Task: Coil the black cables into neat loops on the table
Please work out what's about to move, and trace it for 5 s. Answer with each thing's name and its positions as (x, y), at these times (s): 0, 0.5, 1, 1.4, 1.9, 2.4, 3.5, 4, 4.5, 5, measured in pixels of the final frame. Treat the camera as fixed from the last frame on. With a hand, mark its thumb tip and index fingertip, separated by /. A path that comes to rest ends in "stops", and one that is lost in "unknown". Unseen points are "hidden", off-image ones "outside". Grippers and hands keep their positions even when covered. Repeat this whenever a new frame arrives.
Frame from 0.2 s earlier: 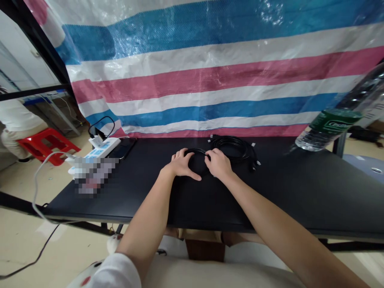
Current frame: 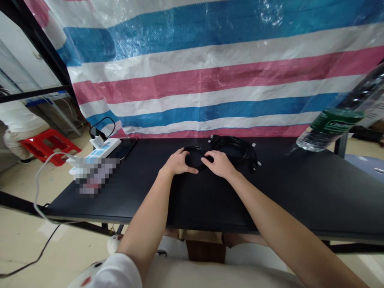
black cable: (194, 157) (186, 145) (183, 147) stops
black cable: (233, 148) (233, 148) (233, 148) (230, 148) (229, 139) (219, 142) (204, 137) (212, 136) (214, 137) (208, 138)
left hand: (197, 172)/(190, 154) (183, 155)/(185, 152) (185, 156)/(185, 149) (188, 156)/(177, 146) (195, 151)/(190, 141) (189, 144)/(188, 151) (154, 146)/(155, 146) (143, 148)/(141, 149) (147, 143)/(148, 142) (156, 143)/(158, 145)
right hand: (201, 159)/(200, 157) (200, 160)/(198, 148) (236, 144)/(238, 142) (240, 150)/(243, 149) (245, 134)/(243, 133) (255, 132)/(246, 134) (249, 149)/(249, 148) (297, 149)/(302, 150) (312, 135)/(304, 137) (228, 141)/(244, 138)

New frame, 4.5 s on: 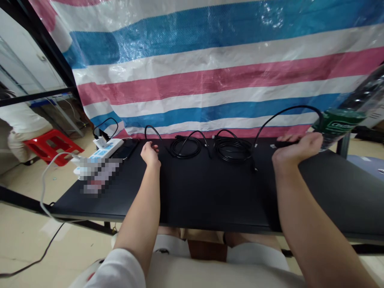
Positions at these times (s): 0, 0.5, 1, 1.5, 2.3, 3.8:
black cable: (216, 138) (210, 139) (226, 133) (232, 134) (221, 140) (182, 146)
left hand: (150, 143)/(151, 143) (159, 143)/(160, 145) (160, 140)/(163, 144) (172, 141)/(173, 145) (201, 152)/(197, 156) (190, 156)/(183, 148)
right hand: (314, 136)/(306, 137) (230, 142)/(245, 138) unknown

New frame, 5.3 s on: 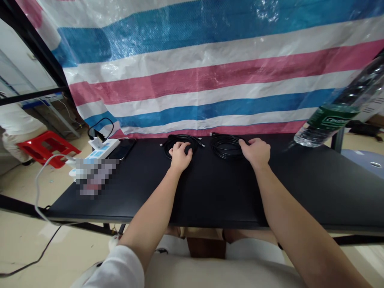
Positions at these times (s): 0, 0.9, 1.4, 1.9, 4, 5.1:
black cable: (229, 146) (228, 139) (221, 142) (209, 143) (229, 131) (222, 137)
left hand: (189, 150)/(190, 144) (197, 148)/(196, 142) (190, 141)/(186, 149) (174, 136)/(176, 149) (170, 138)/(172, 142) (183, 143)/(182, 151)
right hand: (239, 141)/(244, 143) (243, 135)/(239, 132) (258, 130)/(246, 137) (247, 150)/(250, 148) (229, 139)/(249, 136) (225, 139)/(236, 145)

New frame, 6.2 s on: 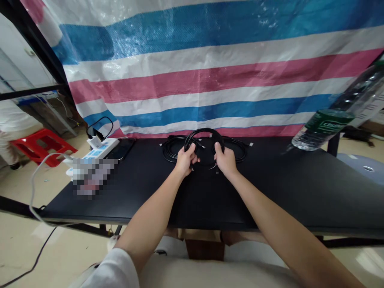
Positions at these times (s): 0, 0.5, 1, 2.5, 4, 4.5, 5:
black cable: (205, 146) (183, 143) (174, 145) (185, 146) stops
black cable: (234, 150) (234, 150) (234, 150) (229, 148) hidden (224, 153) (226, 150)
left hand: (197, 139)/(191, 149) (179, 142)/(172, 145) (177, 150)/(160, 142) (181, 154)/(189, 153) (190, 150)/(185, 140) (202, 153)/(206, 147) (191, 140)/(189, 152)
right hand: (213, 140)/(216, 156) (197, 147)/(201, 144) (186, 141)/(187, 141) (242, 142)/(237, 142) unknown

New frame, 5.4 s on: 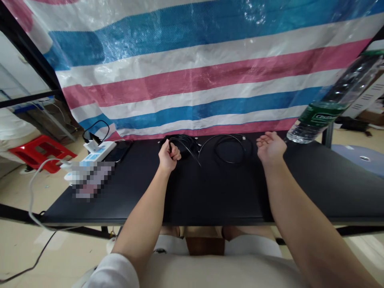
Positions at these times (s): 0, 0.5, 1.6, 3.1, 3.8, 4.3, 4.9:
black cable: (213, 148) (201, 161) (216, 137) (223, 136) (204, 147) (180, 142) (174, 144)
left hand: (167, 136)/(169, 152) (155, 135)/(162, 152) (131, 139)/(141, 149) (176, 142)/(178, 150) (200, 147)/(197, 156) (170, 138)/(167, 144) (184, 155)/(175, 145)
right hand: (272, 130)/(264, 133) (238, 137)/(236, 136) (285, 123)/(279, 133) (231, 128)/(241, 136) (217, 134)/(221, 150) (191, 139)/(194, 144) (183, 138)/(183, 138)

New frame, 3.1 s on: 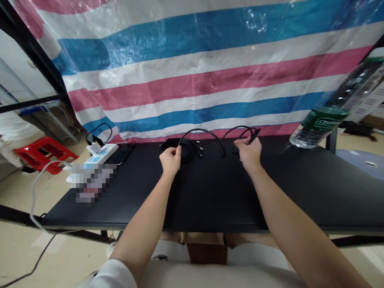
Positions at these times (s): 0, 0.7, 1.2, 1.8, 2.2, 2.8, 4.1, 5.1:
black cable: (225, 140) (206, 151) (182, 145) (176, 148) (180, 147) (180, 147) hidden hidden
left hand: (178, 146)/(180, 153) (202, 151)/(199, 160) (172, 142)/(169, 148) (186, 159)/(177, 148) (187, 159)/(179, 154) (182, 153)/(176, 151) (171, 152)/(169, 151) (176, 155)/(175, 153)
right hand: (233, 132)/(244, 140) (219, 139)/(223, 154) (193, 142)/(195, 148) (184, 142)/(184, 141) unknown

